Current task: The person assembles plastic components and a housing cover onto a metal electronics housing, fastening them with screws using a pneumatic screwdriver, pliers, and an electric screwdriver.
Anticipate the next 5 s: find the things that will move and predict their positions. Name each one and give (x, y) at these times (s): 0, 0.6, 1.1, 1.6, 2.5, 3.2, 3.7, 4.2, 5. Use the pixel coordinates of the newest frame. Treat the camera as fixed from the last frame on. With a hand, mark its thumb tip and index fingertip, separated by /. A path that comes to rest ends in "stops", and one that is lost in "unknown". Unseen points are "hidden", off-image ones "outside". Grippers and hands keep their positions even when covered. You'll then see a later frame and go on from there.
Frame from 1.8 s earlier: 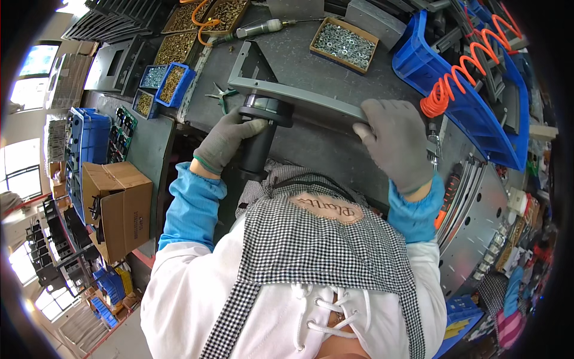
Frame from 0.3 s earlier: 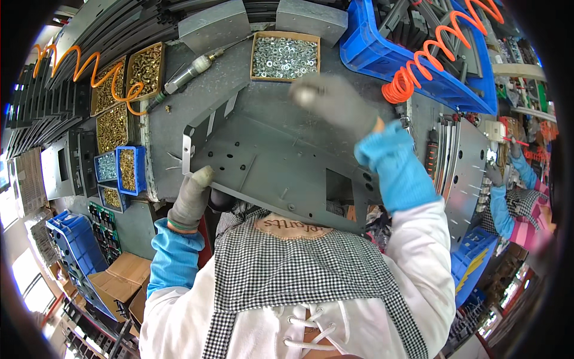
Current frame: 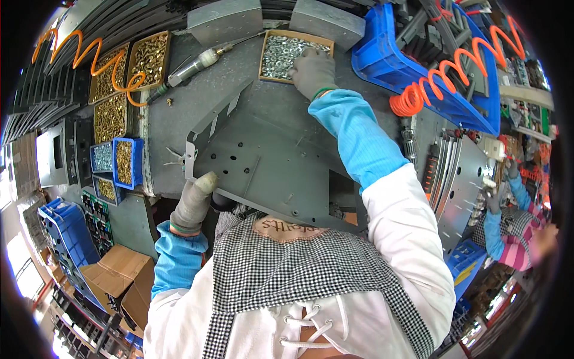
grey metal housing panel: (278, 168) (265, 178) (277, 168) (277, 162) (273, 163) (274, 163) (277, 162) (281, 156) (276, 168)
black cylindrical motor: (223, 201) (222, 202) (223, 202) (223, 198) (222, 197) (222, 195) (222, 195) (225, 190) (225, 188)
left hand: (210, 178)/(225, 160) (211, 180)/(225, 161) (214, 177)/(227, 158) (213, 171)/(225, 154) (213, 164)/(225, 149) (214, 160)/(228, 149) (213, 156)/(229, 148) (218, 152)/(234, 146) (219, 151)/(232, 144)
right hand: (291, 69)/(298, 65) (242, 144)/(245, 139) (305, 55)/(306, 52) (307, 65)/(304, 57) (275, 88)/(271, 82) (248, 138)/(242, 131) (237, 136)/(248, 129) (300, 74)/(299, 69) (231, 140)/(226, 131)

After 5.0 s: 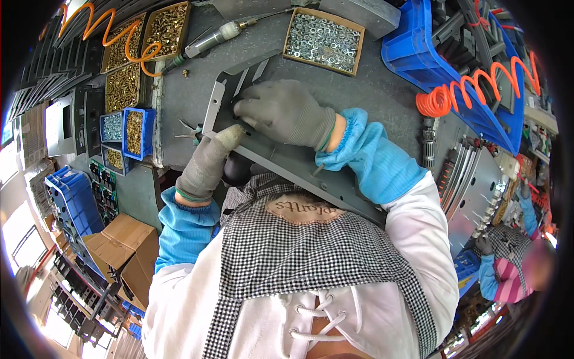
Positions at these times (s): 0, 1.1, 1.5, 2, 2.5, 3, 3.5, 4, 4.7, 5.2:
grey metal housing panel: (291, 154) (299, 140) (299, 139) (300, 140) (298, 142) (298, 144) (297, 148) stops
small silver nut: hidden hidden hidden hidden (258, 92) (236, 114) hidden hidden hidden hidden
right hand: (247, 120)/(243, 110) (303, 53)/(299, 45) (305, 50)/(304, 46) (300, 50)/(302, 44) (266, 93)/(262, 80) (248, 117)/(240, 106) (239, 116)/(230, 110) (240, 118)/(229, 114) (236, 114)/(232, 109) (237, 119)/(226, 112)

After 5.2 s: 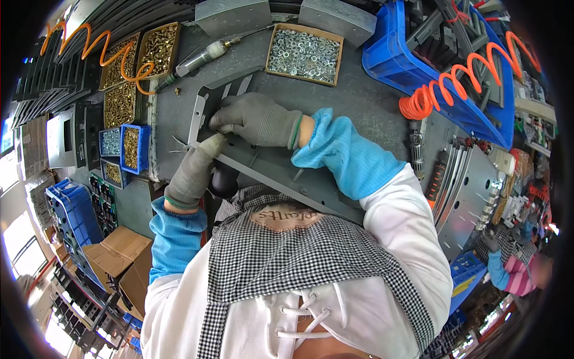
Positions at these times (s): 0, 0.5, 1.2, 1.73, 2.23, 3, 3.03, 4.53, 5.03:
left hand: (215, 139)/(230, 129) (214, 139)/(229, 129) (213, 140)/(228, 132) (215, 136)/(236, 130) (217, 135)/(237, 135) (217, 136)/(236, 134) (217, 137)/(236, 135) (218, 135)/(239, 136) (220, 134)/(240, 137)
right hand: (223, 133)/(214, 127) (218, 129)/(224, 122) (216, 131)/(224, 122) (322, 56)/(326, 51) (258, 141)/(253, 134) (298, 48)/(300, 43) (296, 49)/(299, 43) (295, 55)/(295, 48) (257, 143)/(252, 135)

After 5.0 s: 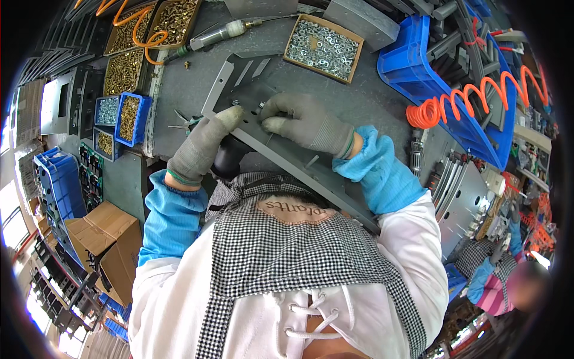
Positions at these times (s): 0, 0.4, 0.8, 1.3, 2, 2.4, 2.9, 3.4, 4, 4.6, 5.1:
grey metal housing panel: (294, 151) (295, 147) (295, 146) (293, 152) (304, 146) (286, 142) (250, 143) (250, 160) (244, 174) (242, 170) (245, 166)
black cylindrical motor: (228, 159) (228, 157) (228, 157) (228, 158) (229, 160) (215, 177) (207, 185) (201, 193) (199, 209) (197, 203) (198, 197)
silver pneumatic screwdriver with socket bit: (222, 33) (222, 33) (222, 33) (222, 33) (222, 33) (222, 33) (219, 37) outside (233, 57) (236, 52) (246, 49)
small silver nut: (262, 105) (260, 105) (261, 105) (261, 105) (261, 103) (242, 122) (216, 140) (216, 139) hidden hidden hidden
small silver nut: (236, 101) (235, 101) (235, 102) (234, 102) (230, 102) (219, 125) (199, 152) (196, 150) (189, 166) (190, 159) (192, 152)
small silver nut: hidden hidden (266, 128) (263, 125) (260, 122) (251, 146) (227, 163) (228, 162) (222, 177) (221, 172) (223, 167)
left hand: (234, 111)/(251, 118) (229, 110)/(245, 114) (229, 110)/(245, 116) (226, 112)/(243, 113) (217, 108)/(239, 108) (219, 145)/(226, 113) (201, 174)/(207, 143) (196, 177)/(201, 141) (193, 188)/(205, 161) (191, 175)/(208, 161) (191, 167)/(210, 154)
right hand: (269, 126)/(264, 117) (269, 124)/(268, 116) (272, 127)/(264, 118) (259, 123)/(268, 116) (396, 128)/(394, 120) (260, 45)/(259, 25) (233, 37)/(216, 20) outside (222, 55)/(225, 36) (229, 49)/(229, 38) (240, 42)/(240, 31)

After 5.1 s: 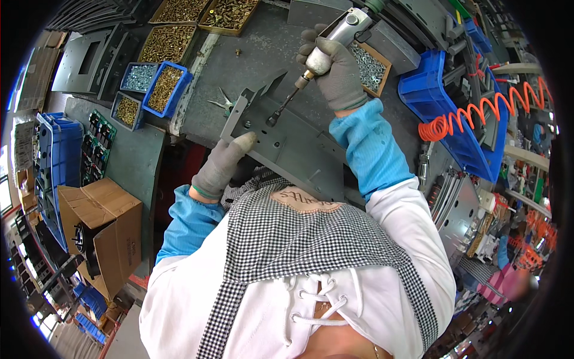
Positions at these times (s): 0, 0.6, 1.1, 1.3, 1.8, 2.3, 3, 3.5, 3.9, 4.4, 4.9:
grey metal housing panel: (299, 146) (300, 142) (300, 142) (300, 142) (301, 143) (304, 144) (301, 152) (299, 157) stops
silver pneumatic screwdriver with socket bit: (333, 45) (324, 28) (315, 29) (314, 29) (320, 30) (364, 17) (336, 88) stops
right hand: (323, 39)/(319, 31) (316, 22)/(308, 15) (305, 23)/(297, 19) (305, 23)/(296, 18) (310, 22)/(297, 21) (347, 28)/(353, 12) (294, 104)/(292, 95) (283, 134)/(276, 128) (278, 143)/(272, 136) stops

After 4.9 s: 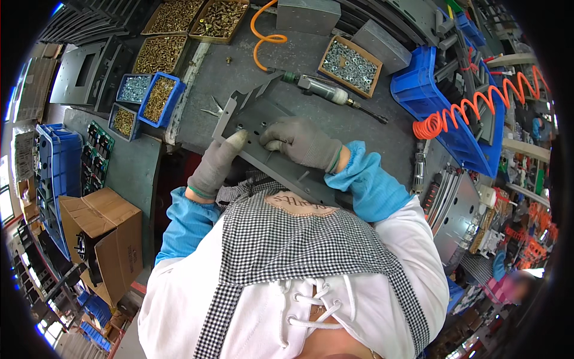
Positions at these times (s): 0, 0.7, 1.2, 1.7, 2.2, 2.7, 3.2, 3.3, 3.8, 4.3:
grey metal housing panel: (291, 162) (294, 146) (296, 154) (282, 158) (297, 147) (293, 157) stops
black cylindrical motor: (236, 171) (254, 172) (254, 174) (237, 169) (238, 170) (236, 187) stops
silver pneumatic screwdriver with socket bit: (326, 90) (326, 90) (326, 90) (326, 90) (325, 89) (323, 73) (373, 73) (362, 72) (330, 65) (331, 67)
small silver nut: (264, 124) hidden hidden hidden (266, 122) (260, 137) stops
small silver nut: (239, 127) hidden hidden (240, 124) (243, 125) (236, 143) stops
small silver nut: hidden hidden hidden hidden (271, 143) (267, 157) (268, 156) (266, 157) hidden hidden
left hand: (240, 133)/(251, 130) (252, 131)/(253, 117) (257, 137)/(260, 113) (242, 130)/(255, 127) (244, 132)/(255, 127) (238, 154)/(252, 147) (239, 149)/(251, 140) stops
right hand: (269, 147)/(264, 143) (277, 141)/(270, 136) (275, 142)/(276, 135) (265, 140)/(267, 129) (321, 97)/(327, 79) (319, 87)/(327, 63) (369, 62)/(353, 38) (357, 63)/(345, 42) (324, 56)/(313, 48) (326, 59)/(316, 50)

